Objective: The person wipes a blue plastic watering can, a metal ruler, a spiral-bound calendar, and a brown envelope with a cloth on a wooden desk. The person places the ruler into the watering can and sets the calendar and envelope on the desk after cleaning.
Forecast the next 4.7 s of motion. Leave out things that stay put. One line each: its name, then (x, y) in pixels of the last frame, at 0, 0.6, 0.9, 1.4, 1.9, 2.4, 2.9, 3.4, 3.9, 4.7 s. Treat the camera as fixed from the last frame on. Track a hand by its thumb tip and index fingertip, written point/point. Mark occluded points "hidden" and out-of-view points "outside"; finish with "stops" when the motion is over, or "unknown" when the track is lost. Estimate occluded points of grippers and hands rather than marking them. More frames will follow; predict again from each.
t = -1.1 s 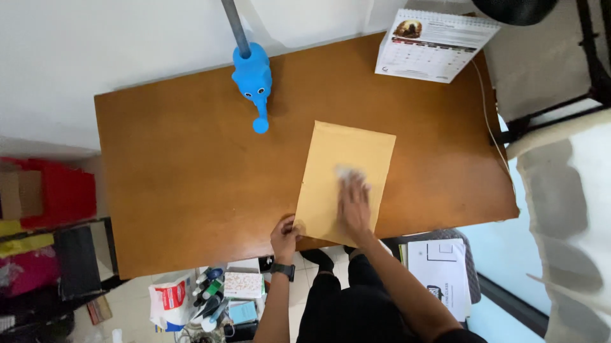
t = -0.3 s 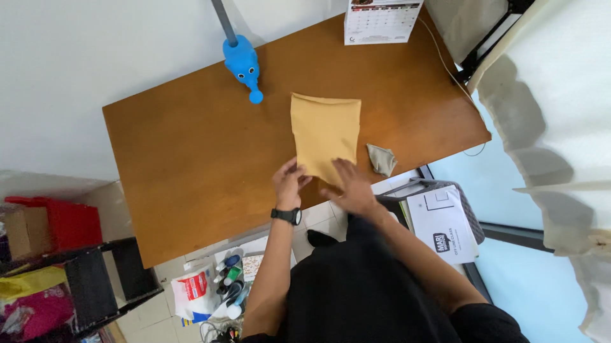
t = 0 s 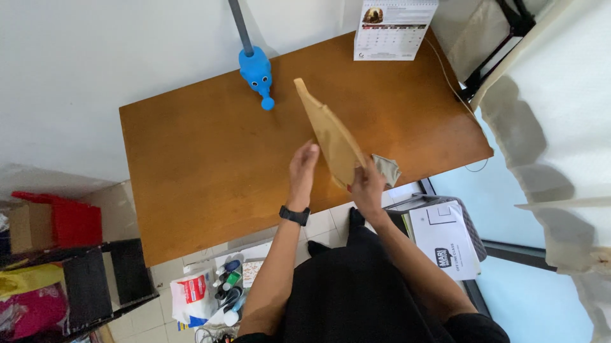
brown envelope: (331, 139) (390, 148) (417, 135) (426, 119) (431, 110) (422, 115) stops
left hand: (316, 145)/(309, 138) (325, 134)/(321, 136) (364, 107)/(362, 110) (383, 90)/(381, 94) (393, 89)/(389, 93) (386, 87)/(382, 92) (381, 93)/(375, 94) (390, 116)/(389, 122) (385, 120)/(383, 124) (386, 133)/(379, 135)
right hand: (358, 163)/(361, 173) (426, 166)/(432, 164) (450, 159)/(453, 159) (445, 150)/(446, 149) (443, 107)/(441, 104) (419, 68)/(421, 70) (423, 67)/(425, 64) (439, 161)/(440, 170) (445, 153)/(446, 162) (435, 159)/(433, 166)

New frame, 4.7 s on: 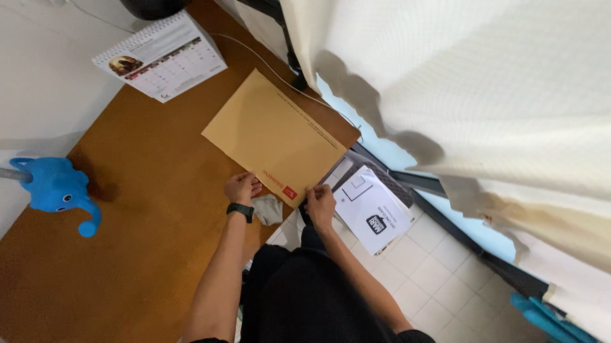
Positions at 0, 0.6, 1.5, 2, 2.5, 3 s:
small grey cloth: (267, 210) (267, 210) (251, 225) (224, 261) (226, 266) (226, 266)
left hand: (253, 174)/(250, 175) (245, 167)/(243, 169) (243, 232)/(243, 227) (222, 281)/(214, 271) (299, 295)/(301, 289) (357, 272)/(352, 267)
right hand: (310, 187)/(313, 191) (302, 179)/(304, 182) (257, 232)/(254, 229) (241, 275)/(229, 264) (348, 276)/(346, 271) (406, 253)/(406, 246)

